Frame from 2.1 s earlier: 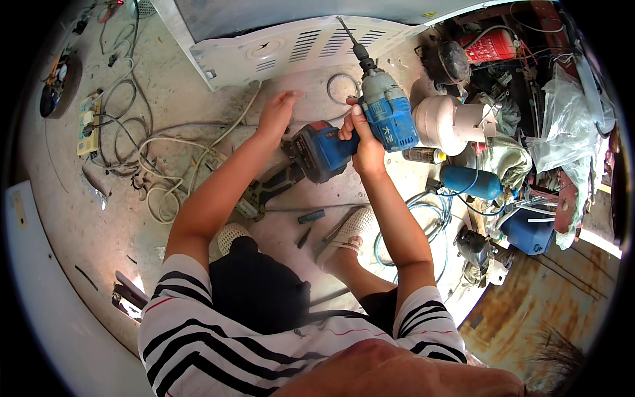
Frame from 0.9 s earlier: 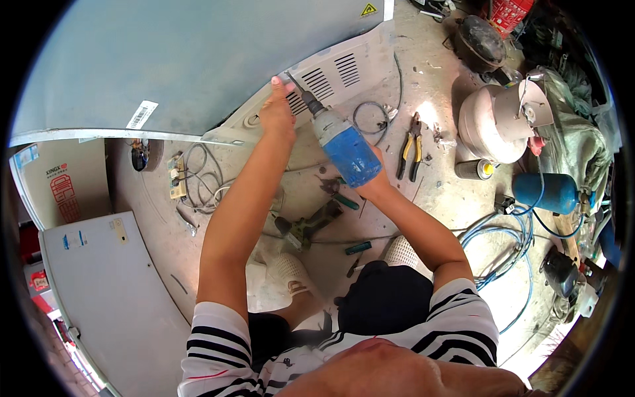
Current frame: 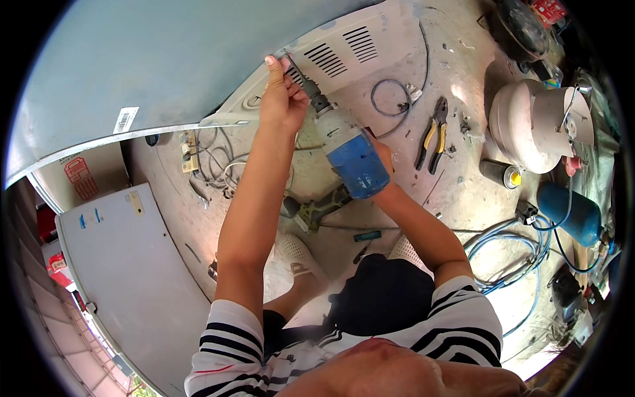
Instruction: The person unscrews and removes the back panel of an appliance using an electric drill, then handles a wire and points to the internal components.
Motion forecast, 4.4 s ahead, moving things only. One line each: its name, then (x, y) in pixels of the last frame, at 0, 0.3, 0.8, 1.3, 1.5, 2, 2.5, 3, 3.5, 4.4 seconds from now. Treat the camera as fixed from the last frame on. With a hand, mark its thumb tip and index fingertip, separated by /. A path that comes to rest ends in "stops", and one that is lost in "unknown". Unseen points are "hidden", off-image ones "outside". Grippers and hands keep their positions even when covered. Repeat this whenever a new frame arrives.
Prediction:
blue cordless drill: (351, 157) (349, 153) (346, 156) (404, 167) (420, 169) (400, 166) (403, 166) (406, 181) (409, 190) (437, 175)
white vented back panel: (317, 64) (317, 63) (321, 58) (317, 68) (320, 69) (320, 72) (317, 73) (317, 73) (317, 73) (326, 74)
small metal screw: hidden hidden hidden hidden hidden (284, 74) (326, 91) (345, 88) (335, 97) (391, 73)
left hand: (266, 56)/(288, 62) (277, 48)/(288, 56) (275, 48)/(283, 54) (275, 60)/(282, 64) (279, 64)/(284, 68) (277, 69)/(284, 73) (323, 88)/(321, 86) (335, 90)/(344, 86) (328, 95)/(337, 96) (336, 74)/(328, 71)
right hand: (337, 156)/(342, 133) (336, 159)/(344, 133) (340, 166)/(346, 141) (407, 187)/(424, 160) (425, 188)/(442, 164) (395, 179)/(403, 154) (388, 179)/(394, 157) (385, 194)/(390, 176) (383, 204)/(390, 186) (414, 175)/(410, 166)

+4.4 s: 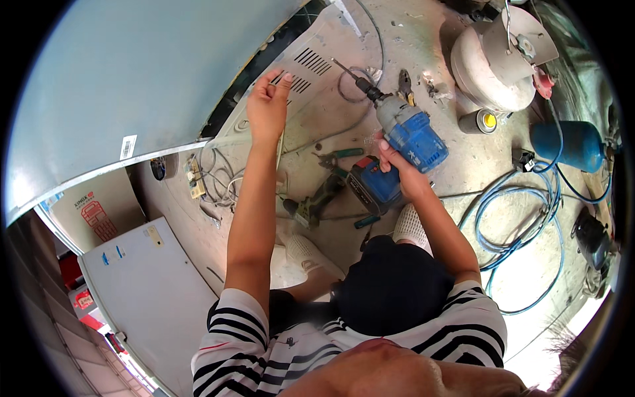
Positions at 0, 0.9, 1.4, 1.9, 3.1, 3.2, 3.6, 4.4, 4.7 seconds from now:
blue cordless drill: (405, 139) (408, 99) (408, 100) (404, 109) (413, 120) stops
white vented back panel: (294, 81) (290, 86) (291, 88) (314, 76) (303, 101) (302, 104) (297, 112) (295, 100) (297, 97)
small metal screw: (333, 61) (350, 21) (352, 24) hidden hidden hidden hidden hidden hidden
left hand: (289, 77)/(285, 76) (279, 72)/(276, 69) (280, 73)/(278, 71) (304, 95)/(303, 93) (292, 142)/(290, 137) (292, 145)/(291, 139) (294, 152)/(294, 144) (284, 146)/(283, 140) (282, 148)/(282, 141)
right hand: (381, 145)/(378, 138) (391, 95)/(381, 95) (391, 96)/(380, 96) (394, 100)/(380, 99) (406, 120)/(389, 118) (406, 123)/(389, 121) (409, 126)/(392, 124) (404, 119)/(387, 117) (404, 121)/(387, 117)

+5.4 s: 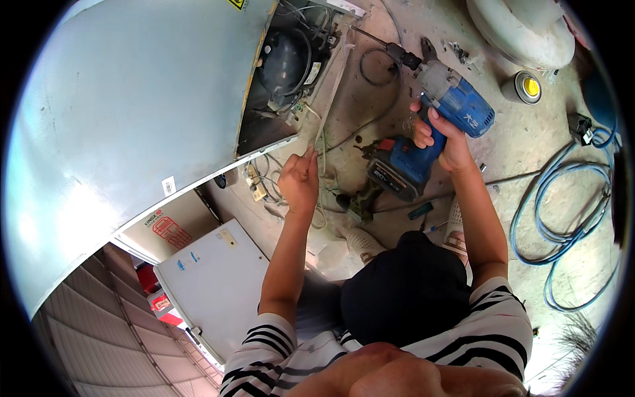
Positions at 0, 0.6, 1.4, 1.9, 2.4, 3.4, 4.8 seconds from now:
blue cordless drill: (446, 107) (454, 115) (465, 107) (467, 103) (487, 122) (493, 126) (346, 193)
white vented back panel: (329, 91) (339, 97) (341, 91) (335, 85) (344, 92) (334, 64) (326, 69)
white power cord: (321, 194) (321, 194) (321, 194) (321, 194) (321, 194) hidden (263, 215)
left hand: (315, 155)/(313, 148) (317, 156)/(315, 153) (306, 143)/(303, 153) (299, 139)/(299, 137) (308, 145)/(307, 144) (292, 72)/(294, 72) (296, 174)/(306, 172)
right hand: (432, 109)/(415, 107) (441, 116)/(425, 111) (453, 106)/(435, 103) (452, 106)/(436, 103) (478, 123)/(456, 115) (486, 131)/(462, 122) (342, 214)/(352, 203)

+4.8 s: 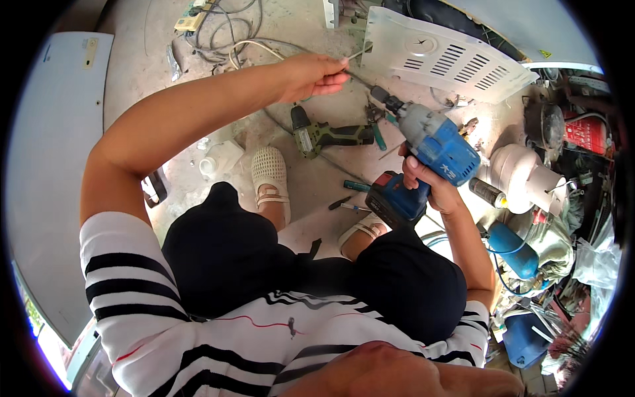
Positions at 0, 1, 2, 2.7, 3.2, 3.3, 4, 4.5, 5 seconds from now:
blue cordless drill: (433, 151) (344, 154) (351, 163) (373, 141) (376, 139) (375, 139) (376, 139) (376, 138) (376, 133)
white power cord: (260, 46) (241, 67) stops
left hand: (349, 61)/(350, 69) (332, 83)/(333, 88) (345, 74)/(344, 82) (367, 41)/(363, 38) (371, 41)/(366, 38) stops
right hand: (409, 159)/(403, 153) (355, 184)/(353, 151) (367, 189)/(369, 148) (383, 167)/(388, 129) (388, 157)/(387, 124) (388, 157)/(388, 124) (391, 155)/(390, 121) (391, 153)/(389, 120) (392, 148)/(390, 115)

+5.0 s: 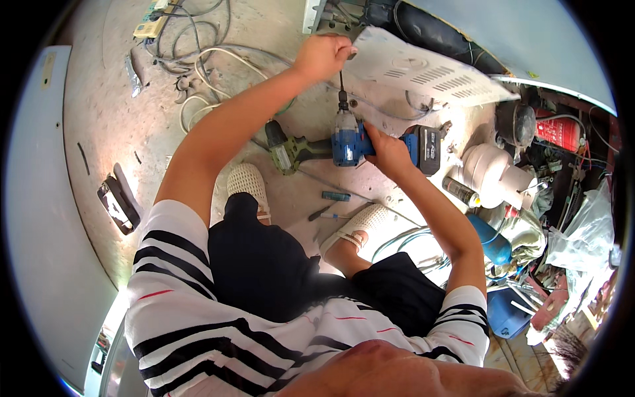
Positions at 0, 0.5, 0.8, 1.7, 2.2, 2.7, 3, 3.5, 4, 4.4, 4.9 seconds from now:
blue cordless drill: (353, 143) (335, 118) (330, 121) (328, 116) (329, 115) (325, 116) (326, 117) (318, 110) (316, 111) (315, 109) (321, 110)
white vented back panel: (427, 71) (399, 80) (391, 71) (391, 66) (396, 56) (393, 53) (395, 49) (400, 38) (407, 41) stops
left hand: (356, 51)/(349, 49) (320, 52)/(321, 49) (317, 51)/(317, 46) (315, 46)/(321, 39) (319, 40)/(325, 33) (319, 42)/(324, 33) (321, 35)/(323, 27) (325, 17)/(311, 15) (320, 22)/(300, 25) (308, 97)/(309, 114) (315, 97)/(324, 105)
right hand: (369, 156)/(367, 125) (353, 136)/(350, 97) (346, 137)/(345, 98) (344, 133)/(344, 95) (344, 135)/(345, 95) (341, 134)/(340, 95) (344, 133)/(341, 94) (335, 124)/(335, 96) (332, 120)/(334, 90) stops

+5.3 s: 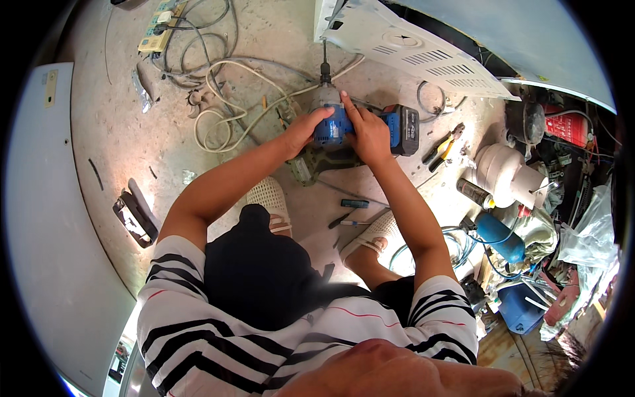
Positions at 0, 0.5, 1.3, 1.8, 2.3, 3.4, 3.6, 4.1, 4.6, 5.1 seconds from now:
blue cordless drill: (335, 119) (329, 124) (336, 128) (337, 123) (339, 131) (335, 120) (356, 148) (405, 192) (409, 171) (423, 175)
white vented back panel: (417, 54) (417, 54) (445, 67) (442, 53) (442, 49) (444, 46) (456, 52) (456, 45) (470, 60) (480, 68)
left hand: (329, 107)/(337, 116) (383, 57)/(392, 44) (434, 47)/(435, 47) (432, 28)/(429, 28) (432, 37)/(432, 36) (430, 29)/(432, 25) (440, 32)/(441, 27) (440, 38)/(445, 36) (447, 35)/(442, 30) (436, 23)/(432, 18)
right hand: (350, 133)/(346, 96) (345, 130)/(346, 103) (349, 131)/(348, 101) (350, 129)/(349, 101) (351, 127)/(348, 102) (350, 129)/(350, 97) (370, 153)/(366, 125) (417, 213)/(417, 185) (418, 191)/(418, 167) (416, 188)/(419, 172)

